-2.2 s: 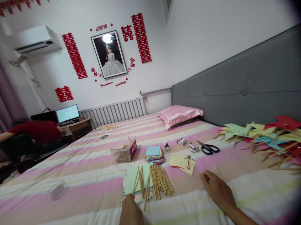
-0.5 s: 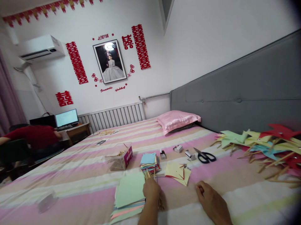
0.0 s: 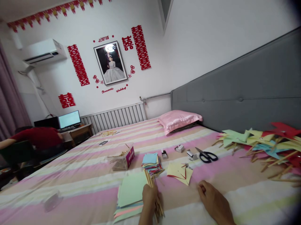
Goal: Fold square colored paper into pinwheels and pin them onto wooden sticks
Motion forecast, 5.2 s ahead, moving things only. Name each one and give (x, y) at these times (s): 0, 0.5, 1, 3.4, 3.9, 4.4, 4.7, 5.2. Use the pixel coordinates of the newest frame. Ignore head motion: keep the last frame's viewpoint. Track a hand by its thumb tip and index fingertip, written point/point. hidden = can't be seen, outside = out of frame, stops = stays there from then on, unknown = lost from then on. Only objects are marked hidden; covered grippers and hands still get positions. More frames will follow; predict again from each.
bundle of wooden sticks: (154, 193) (152, 187) (150, 182) (153, 185) stops
yellow pinwheel paper: (180, 172) (180, 172) (180, 172) (180, 172) (180, 172) (178, 164) (178, 150) (182, 161)
right hand: (200, 186)/(201, 191) (200, 186)/(201, 191) (200, 187)/(201, 192) (194, 179)/(195, 177) (180, 174)/(179, 168) (179, 157)/(180, 158) (180, 141)/(181, 144) (181, 145)/(183, 149)

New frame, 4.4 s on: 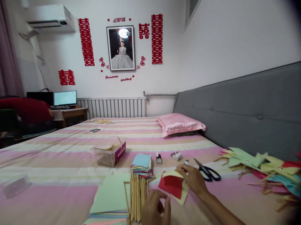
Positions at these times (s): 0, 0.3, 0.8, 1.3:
yellow pinwheel paper: (173, 174) (176, 158) (179, 171) (173, 173)
right hand: (178, 168)/(178, 170) (184, 150)/(183, 153) (182, 154)/(184, 160) (187, 158)/(180, 151)

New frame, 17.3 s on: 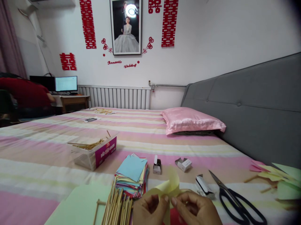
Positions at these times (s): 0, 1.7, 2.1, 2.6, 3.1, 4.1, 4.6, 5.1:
small metal pin: hidden hidden hidden hidden hidden (191, 202) (181, 202) (173, 203)

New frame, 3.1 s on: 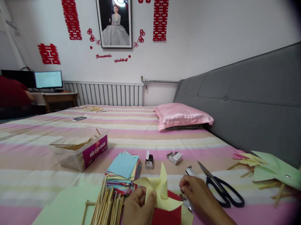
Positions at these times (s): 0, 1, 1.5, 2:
small metal pin: hidden (177, 196) (168, 197) (161, 198)
left hand: (159, 191)/(154, 198) (158, 192)/(157, 200) (162, 196)/(159, 201) (159, 193)/(159, 201)
right hand: (186, 187)/(183, 190) (174, 189)/(172, 192) unknown

